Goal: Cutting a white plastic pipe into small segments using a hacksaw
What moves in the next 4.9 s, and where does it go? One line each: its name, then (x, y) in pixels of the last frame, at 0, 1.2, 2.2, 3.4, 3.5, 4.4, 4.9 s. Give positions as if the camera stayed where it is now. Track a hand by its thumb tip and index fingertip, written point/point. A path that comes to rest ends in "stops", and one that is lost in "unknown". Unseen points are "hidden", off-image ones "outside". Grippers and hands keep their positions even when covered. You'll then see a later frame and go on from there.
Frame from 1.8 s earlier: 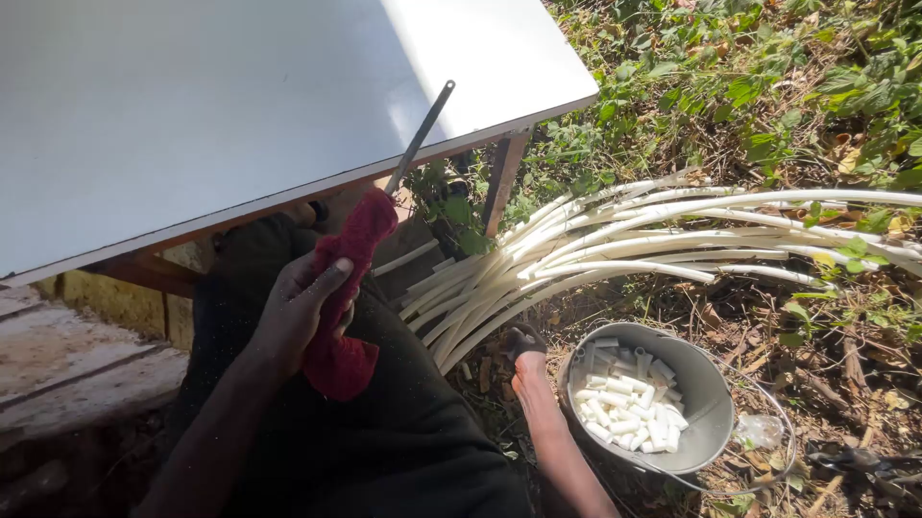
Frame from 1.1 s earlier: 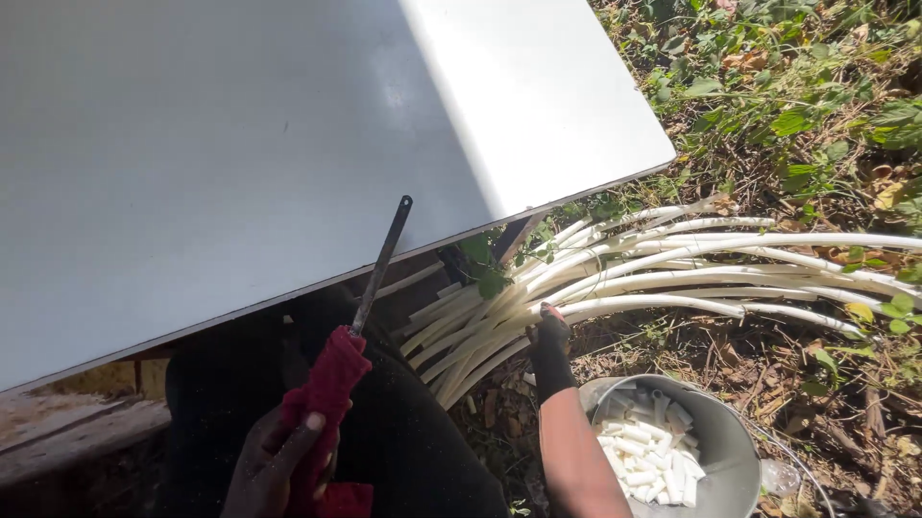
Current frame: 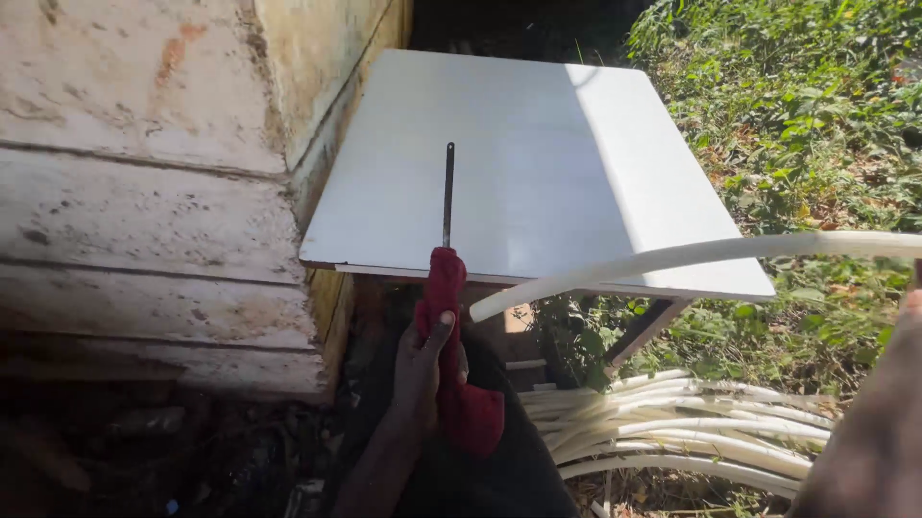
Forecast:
hacksaw blade with red cloth handle: (445, 281) (371, 255) (342, 278) (345, 263) (347, 259) (352, 263) (385, 255)
long curved white plastic pipe: (778, 245) (607, 186) (597, 188) (580, 192) stops
short white pipe segment: hidden (480, 228) (378, 271) (382, 256) (383, 253) (383, 260) (361, 260)
left hand: (453, 311)/(458, 338) (386, 279)/(389, 287) (360, 301)/(367, 302) (373, 280)/(377, 288) (370, 276)/(375, 286) (347, 289)/(362, 279) (370, 265)/(356, 226)
right hand: outside (465, 235)/(458, 222) (419, 240)/(412, 245) (400, 251)/(390, 238) (403, 251)/(393, 237) (332, 286)/(346, 287) (384, 267)/(376, 291)

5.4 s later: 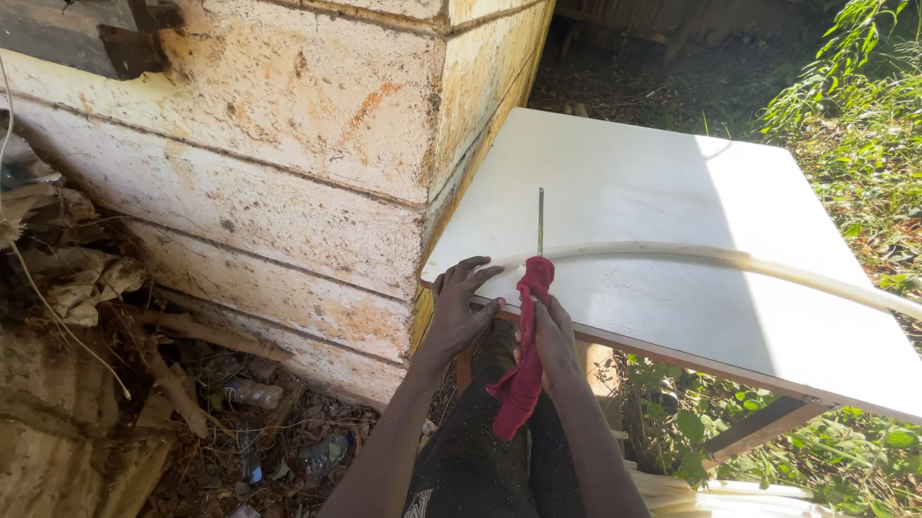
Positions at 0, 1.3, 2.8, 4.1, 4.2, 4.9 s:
hacksaw blade with red cloth handle: (536, 288) (516, 292) (618, 339) (599, 258) (612, 281) (574, 317)
long curved white plastic pipe: (699, 253) (687, 254) (732, 304) (722, 302) (726, 299) (748, 319)
short white pipe segment: hidden (485, 283) (529, 287) stops
left hand: (506, 300)/(504, 270) (498, 286)/(496, 262) (529, 297)/(537, 267) (535, 286)/(539, 266) (534, 286)/(538, 265) (541, 289)/(542, 271)
right hand: (534, 299)/(521, 303) (514, 302)/(509, 317) (609, 366)/(599, 366) (592, 274)/(590, 272) (601, 302)/(599, 298) (580, 342)/(591, 322)

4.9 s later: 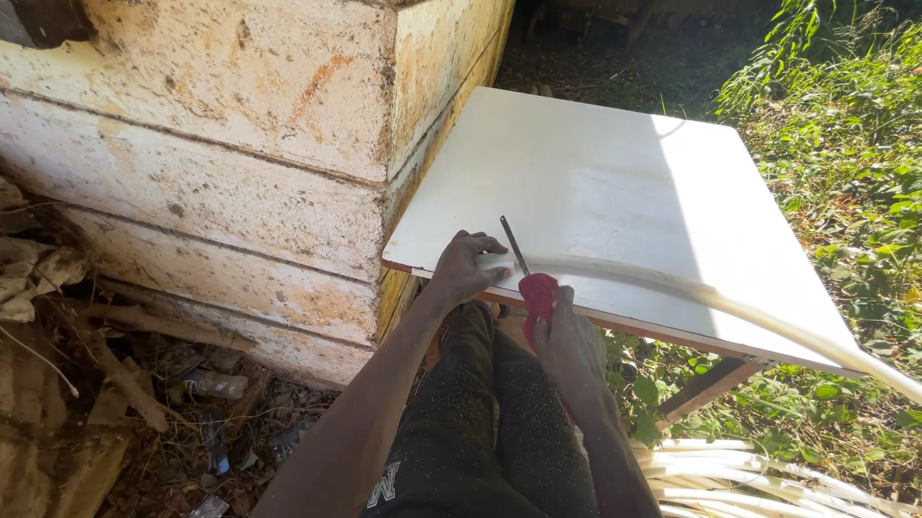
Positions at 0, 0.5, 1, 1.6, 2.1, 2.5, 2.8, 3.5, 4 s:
hacksaw blade with red cloth handle: (539, 296) (529, 299) (521, 300) (523, 302) (521, 293) (520, 288) (527, 320) (526, 324) (524, 332)
right hand: (544, 321)/(555, 301) (534, 326)/(541, 307) (526, 332)/(532, 306) (530, 328)/(535, 307) (527, 318)/(534, 299) (522, 313)/(529, 299) (529, 348)/(535, 337) (521, 332)/(537, 328) (516, 344)/(515, 342)

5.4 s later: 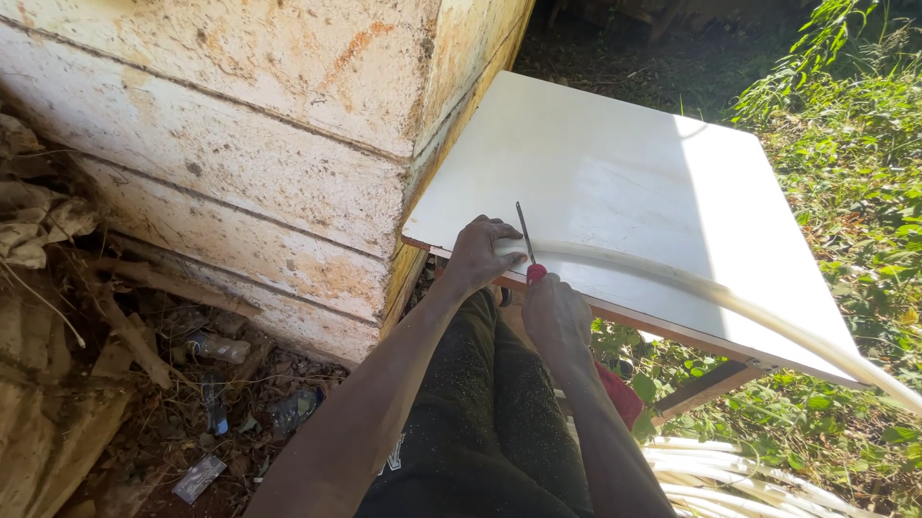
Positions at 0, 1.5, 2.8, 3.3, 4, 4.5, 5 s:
hacksaw blade with red cloth handle: (536, 276) (536, 269) (552, 321) (563, 315) (569, 318) (555, 285) (560, 303)
long curved white plastic pipe: (712, 291) (716, 289) (721, 305) (728, 306) (723, 308) (726, 311) (732, 299)
short white pipe segment: (510, 249) (514, 251) (523, 263) (533, 269) stops
left hand: (521, 255)/(526, 235) (523, 256)/(530, 237) (534, 267)/(540, 248) (546, 274)/(548, 254) stops
right hand: (534, 283)/(542, 301) (533, 279)/(536, 300) (548, 330)/(553, 354) (556, 328)/(560, 349) (568, 333)/(572, 359) (544, 298)/(547, 315) (552, 315)/(557, 333)

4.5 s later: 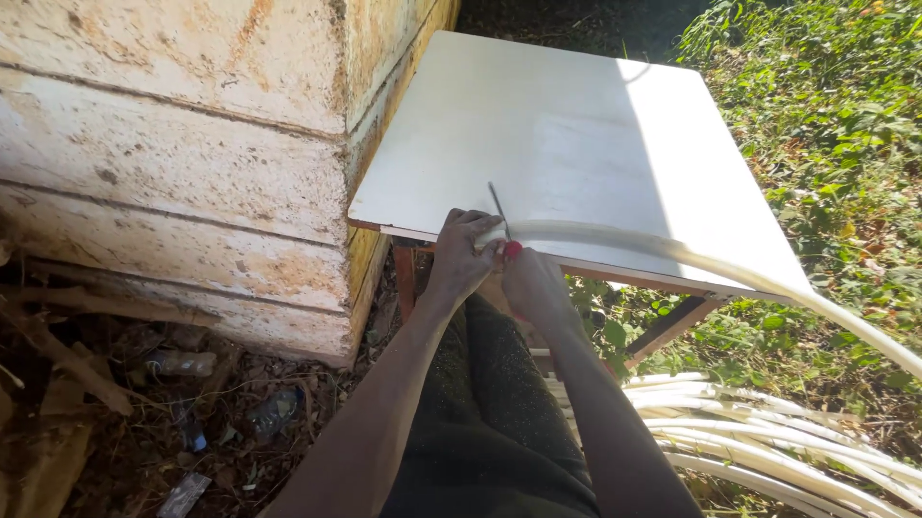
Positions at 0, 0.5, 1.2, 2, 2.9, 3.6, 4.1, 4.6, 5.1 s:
hacksaw blade with red cloth handle: (513, 252) (520, 269) (516, 269) (528, 278) (491, 250) (513, 272) (460, 279) (459, 253) (458, 227)
long curved white plastic pipe: (680, 252) (684, 239) (692, 250) (731, 188) (628, 186) (703, 184) (642, 155) (649, 175) (667, 172)
short white pipe segment: (490, 239) (492, 239) (491, 243) (474, 235) outside (452, 224) (398, 217) (408, 203) (415, 180)
left hand: (503, 241)/(503, 221) (505, 236)/(502, 217) (505, 245)/(502, 224) (487, 232)/(478, 222) (917, 481)/outside (459, 232)/(448, 213) (395, 225)/(386, 216) (417, 203)/(405, 201) (426, 176)/(414, 184)
right hand: (504, 267)/(510, 283) (513, 283)/(521, 300) (508, 291)/(514, 298) (527, 292)/(531, 308) (639, 425)/(659, 423) (508, 286)/(518, 299) (460, 291)/(472, 302) (463, 264)/(476, 282) (448, 234)/(463, 257)

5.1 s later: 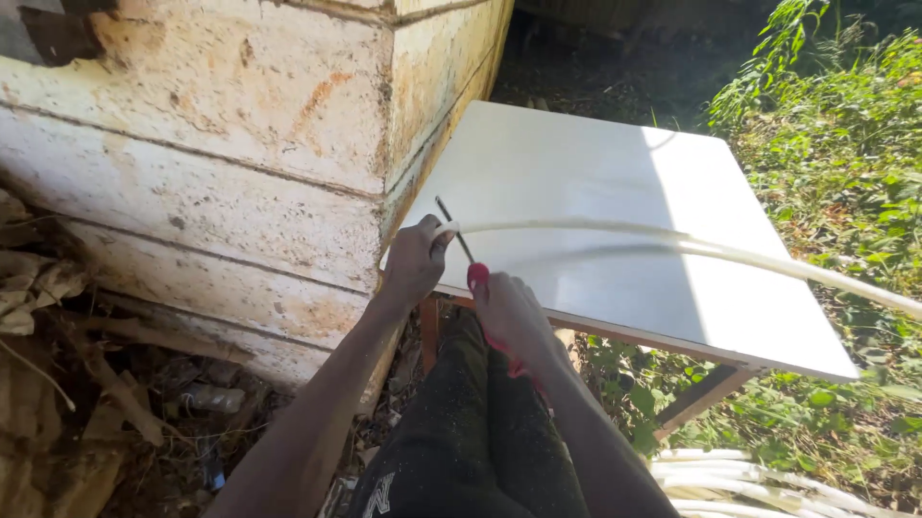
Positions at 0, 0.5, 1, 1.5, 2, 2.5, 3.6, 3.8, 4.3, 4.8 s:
hacksaw blade with red cloth handle: (478, 278) (451, 300) (461, 298) (462, 316) (463, 305) (450, 304) (559, 333) (571, 347) (564, 359) (564, 364)
long curved white plastic pipe: (681, 237) (649, 220) (644, 205) (642, 207) (646, 221) (657, 226) (669, 204) (644, 189) stops
short white pipe segment: (442, 233) (405, 263) (405, 266) (400, 270) (398, 253) (423, 265) (495, 243) (479, 232) (448, 249) hidden
left hand: (452, 230)/(441, 236) (401, 253)/(410, 267) (406, 260)/(415, 259) (406, 265)/(406, 260) (399, 248)/(400, 253) (428, 252)/(421, 270) (494, 256)/(488, 237) (484, 249)/(471, 235) (463, 272)/(442, 240) (463, 255)/(452, 234)
right hand: (468, 284)/(482, 307) (450, 311)/(457, 325) (459, 305)/(472, 323) (465, 325)/(478, 333) (457, 311)/(465, 326) (452, 309)/(453, 331) (552, 337)/(551, 322) (565, 346)/(554, 345) (560, 357)/(546, 366) (559, 364)/(547, 375)

